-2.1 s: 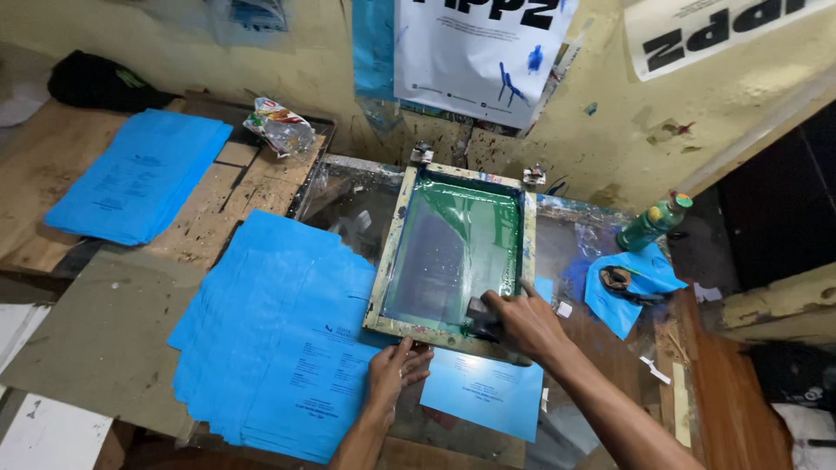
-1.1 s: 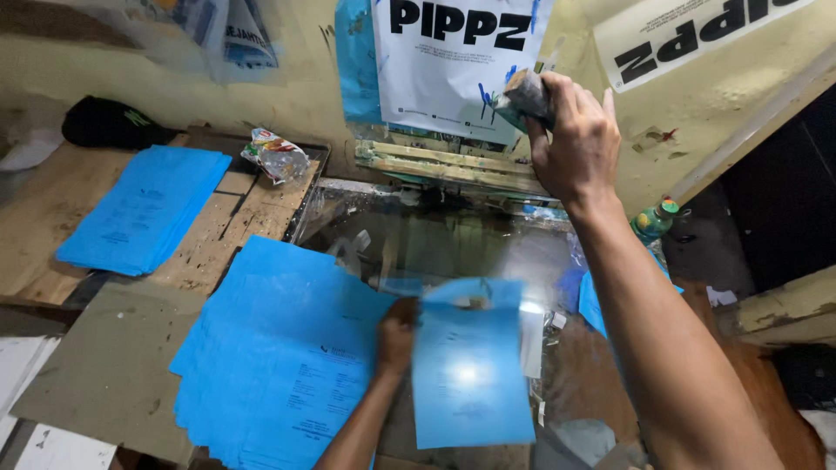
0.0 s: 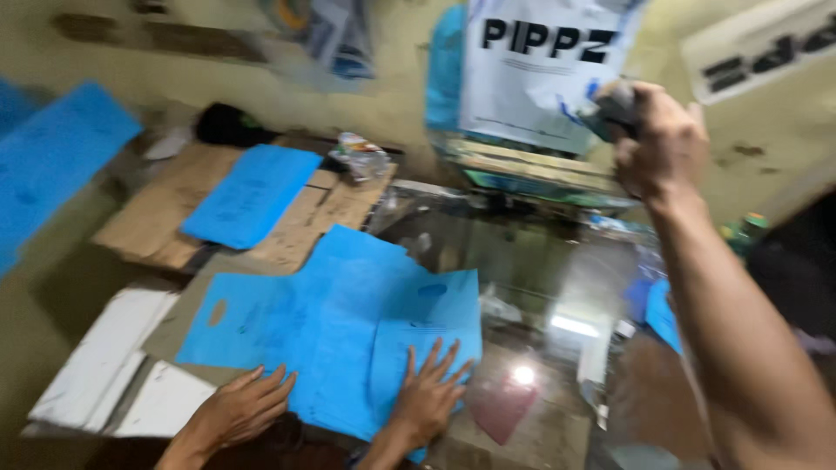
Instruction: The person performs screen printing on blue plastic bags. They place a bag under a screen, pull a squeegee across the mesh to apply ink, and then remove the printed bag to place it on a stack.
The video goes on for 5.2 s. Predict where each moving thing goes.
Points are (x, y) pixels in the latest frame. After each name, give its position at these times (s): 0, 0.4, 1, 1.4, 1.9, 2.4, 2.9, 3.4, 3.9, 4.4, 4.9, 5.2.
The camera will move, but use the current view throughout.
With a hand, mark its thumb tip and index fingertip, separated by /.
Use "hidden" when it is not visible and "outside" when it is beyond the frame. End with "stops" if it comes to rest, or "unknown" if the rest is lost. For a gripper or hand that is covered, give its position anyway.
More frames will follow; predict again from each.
wooden screen printing frame: (536, 176) (536, 176) (536, 176) (536, 176) (536, 176) (510, 269) (505, 264) (505, 266) (539, 170) stops
small ink-stained squeegee: (610, 110) (601, 110) (602, 106) (604, 107) (599, 113) (558, 247) (537, 316) (539, 285) (597, 105) (601, 108) (605, 110) (614, 108)
blue plastic bag: (425, 350) (541, 370) (543, 358) (544, 357) (539, 361) (539, 361) (539, 361) (539, 361) (540, 356) (327, 313) (248, 323) (248, 323)
blue plastic bag: hidden (395, 350) (395, 350) (395, 350) (395, 350) (395, 350) (395, 350) (395, 350) (395, 350) (395, 350) (379, 373) (467, 347)
left hand: (465, 397)/(477, 370) (582, 440)/(580, 392) (506, 373)/(513, 339) (506, 372)/(512, 337) (506, 327)/(509, 296) (467, 343)/(457, 346) (467, 352)/(471, 357) (467, 352)/(472, 356) (524, 308)/(520, 284) (262, 325)/(262, 321) (415, 407)/(427, 380) (504, 408)/(510, 380)
right hand: (617, 136)/(630, 102) (607, 137)/(621, 99) (610, 128)/(628, 91) (609, 129)/(626, 90) (607, 138)/(619, 101) (571, 261)/(573, 235) (558, 327)/(546, 300) (547, 295)/(542, 279) (602, 133)/(619, 94) unknown

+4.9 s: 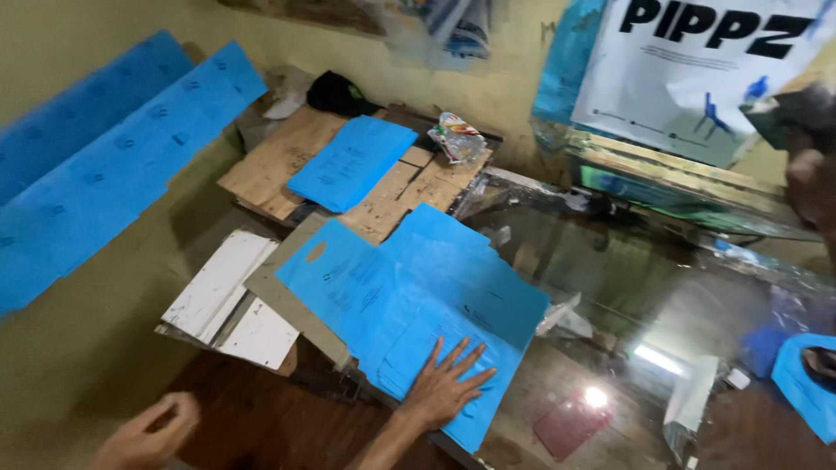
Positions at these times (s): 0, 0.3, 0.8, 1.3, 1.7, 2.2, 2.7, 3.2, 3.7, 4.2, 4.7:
wooden screen printing frame: (686, 189) (686, 189) (686, 189) (686, 189) (686, 189) (686, 189) (665, 210) (619, 289) (614, 282) (628, 275) (693, 183)
small ink-stained squeegee: (790, 120) (804, 119) (785, 111) (784, 111) (780, 114) (782, 114) (756, 169) (663, 262) (637, 335) (664, 287) (785, 116)
blue plastic bag: (457, 359) (552, 356) (641, 394) (643, 389) (639, 389) (637, 390) (641, 396) stops
left hand: (482, 400)/(497, 376) (576, 427)/(588, 400) (602, 414)/(607, 376) (582, 399)/(595, 363) (581, 397)/(593, 362) (580, 395)/(593, 361) (565, 282)/(584, 269) (540, 355)/(535, 361) (540, 362)/(541, 370) (544, 352)/(554, 365) (610, 328)/(608, 326)
right hand: (787, 148)/(802, 110) (805, 144)/outside (783, 139)/(826, 97) (788, 139)/(833, 95) (783, 138)/outside (787, 139)/outside (766, 182)/(781, 164) (676, 286)/(671, 260) (650, 358)/(649, 329) (676, 313)/(675, 282) (784, 144)/(822, 106)

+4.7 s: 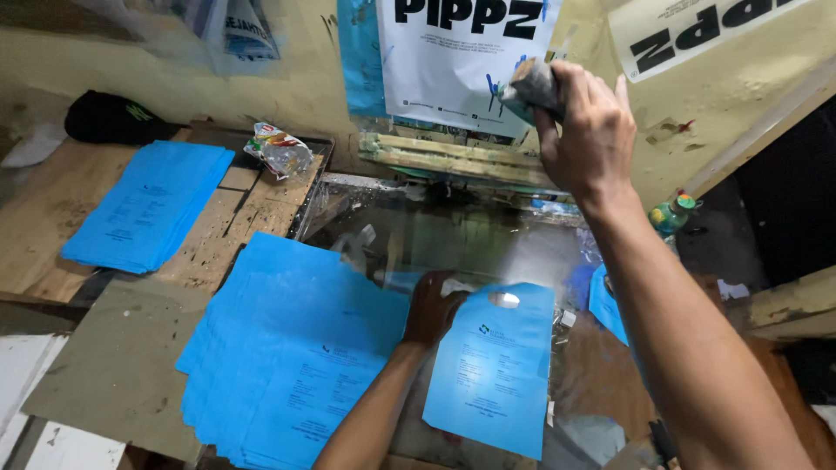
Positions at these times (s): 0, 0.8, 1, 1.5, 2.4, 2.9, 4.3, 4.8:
wooden screen printing frame: (464, 162) (464, 162) (464, 162) (464, 162) (464, 162) (464, 162) (445, 273) (444, 279)
small ink-stained squeegee: (533, 89) (542, 87) (543, 86) (541, 82) (531, 81) (533, 84) (484, 316) (486, 303)
blue plastic bag: (494, 368) (157, 413) (157, 413) (157, 413) hidden hidden hidden hidden
blue plastic bag: (327, 385) (337, 395) (331, 394) (370, 373) (492, 361) (494, 360) (468, 390) (468, 390)
left hand: (466, 303)/(464, 301) (380, 447)/(378, 397) (376, 439)/(383, 404) (421, 398)/(432, 372) (459, 378)/(465, 338) (457, 374)/(462, 335) (417, 363)/(420, 357) (418, 365)/(423, 368)

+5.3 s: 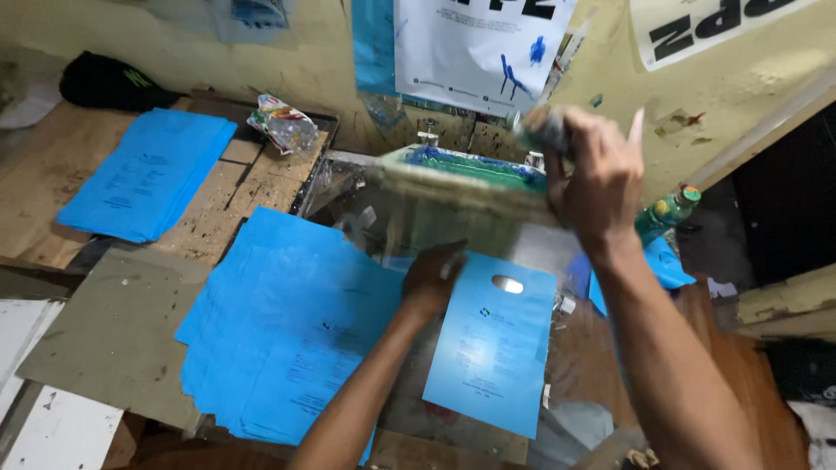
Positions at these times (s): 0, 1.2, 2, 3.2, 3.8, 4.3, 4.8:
wooden screen printing frame: (470, 180) (486, 147) (486, 147) (486, 147) (486, 147) (486, 147) (462, 248)
small ink-stained squeegee: (543, 131) (564, 75) (555, 69) (556, 71) (553, 67) (557, 63) (535, 205)
blue plastic bag: (320, 366) (335, 371) (497, 350) (493, 344) (490, 343) (492, 343) (485, 370)
left hand: (471, 266)/(468, 251) (368, 418)/(375, 389) (500, 383)/(508, 352) (456, 362)/(461, 320) (446, 359)/(457, 322) (448, 361)/(458, 321) (418, 313)/(426, 298)
right hand: (546, 149)/(562, 121) (569, 83)/(565, 66) (564, 90)/(592, 65) (569, 84)/(595, 77) (560, 95)/(578, 54) (563, 93)/(583, 51) (540, 228)/(554, 201)

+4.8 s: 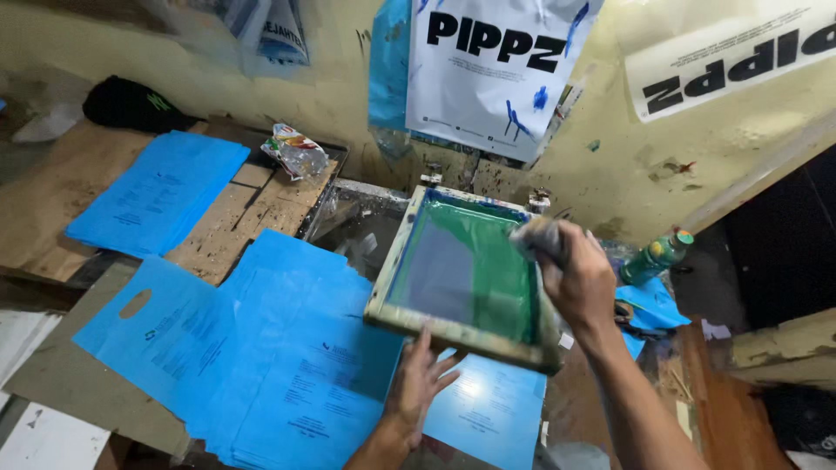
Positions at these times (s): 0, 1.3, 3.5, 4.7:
wooden screen printing frame: (468, 277) (460, 287) (484, 191) (484, 191)
small ink-stained squeegee: (537, 239) (491, 291) (561, 114) (527, 108)
blue plastic bag: (320, 389) (320, 389) (316, 396) (483, 366)
left hand: (420, 339)/(427, 325) (419, 371)/(426, 381) (328, 428)/(339, 404) (444, 385)/(447, 348)
right hand: (541, 261)/(556, 236) (509, 305)/(498, 283) (560, 122)/(567, 108) (533, 135)/(553, 96)

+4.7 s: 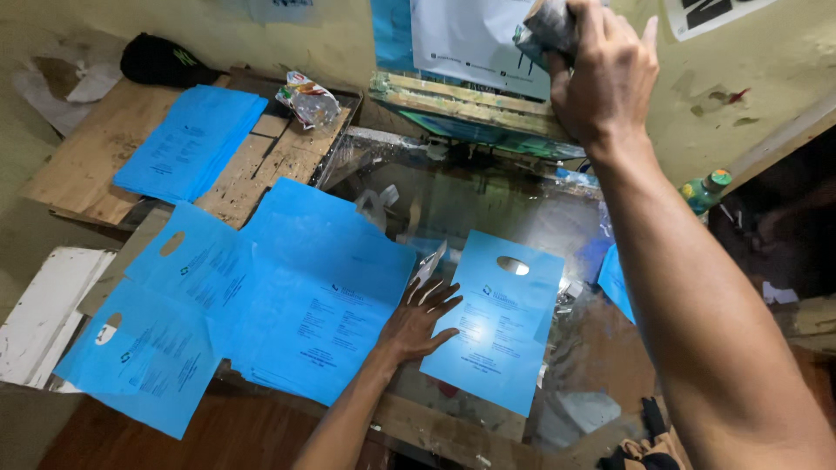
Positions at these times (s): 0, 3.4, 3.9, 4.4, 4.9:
wooden screen printing frame: (477, 117) (477, 117) (477, 117) (477, 117) (454, 235)
small ink-stained squeegee: (546, 31) hidden hidden (559, 63) (531, 187)
blue plastic bag: (496, 321) (491, 295) (491, 288) (437, 305) (437, 305)
left hand: (458, 337)/(463, 302) (459, 342)/(462, 305) (460, 336)/(462, 301) (453, 293)/(456, 257) (421, 313)/(429, 308)

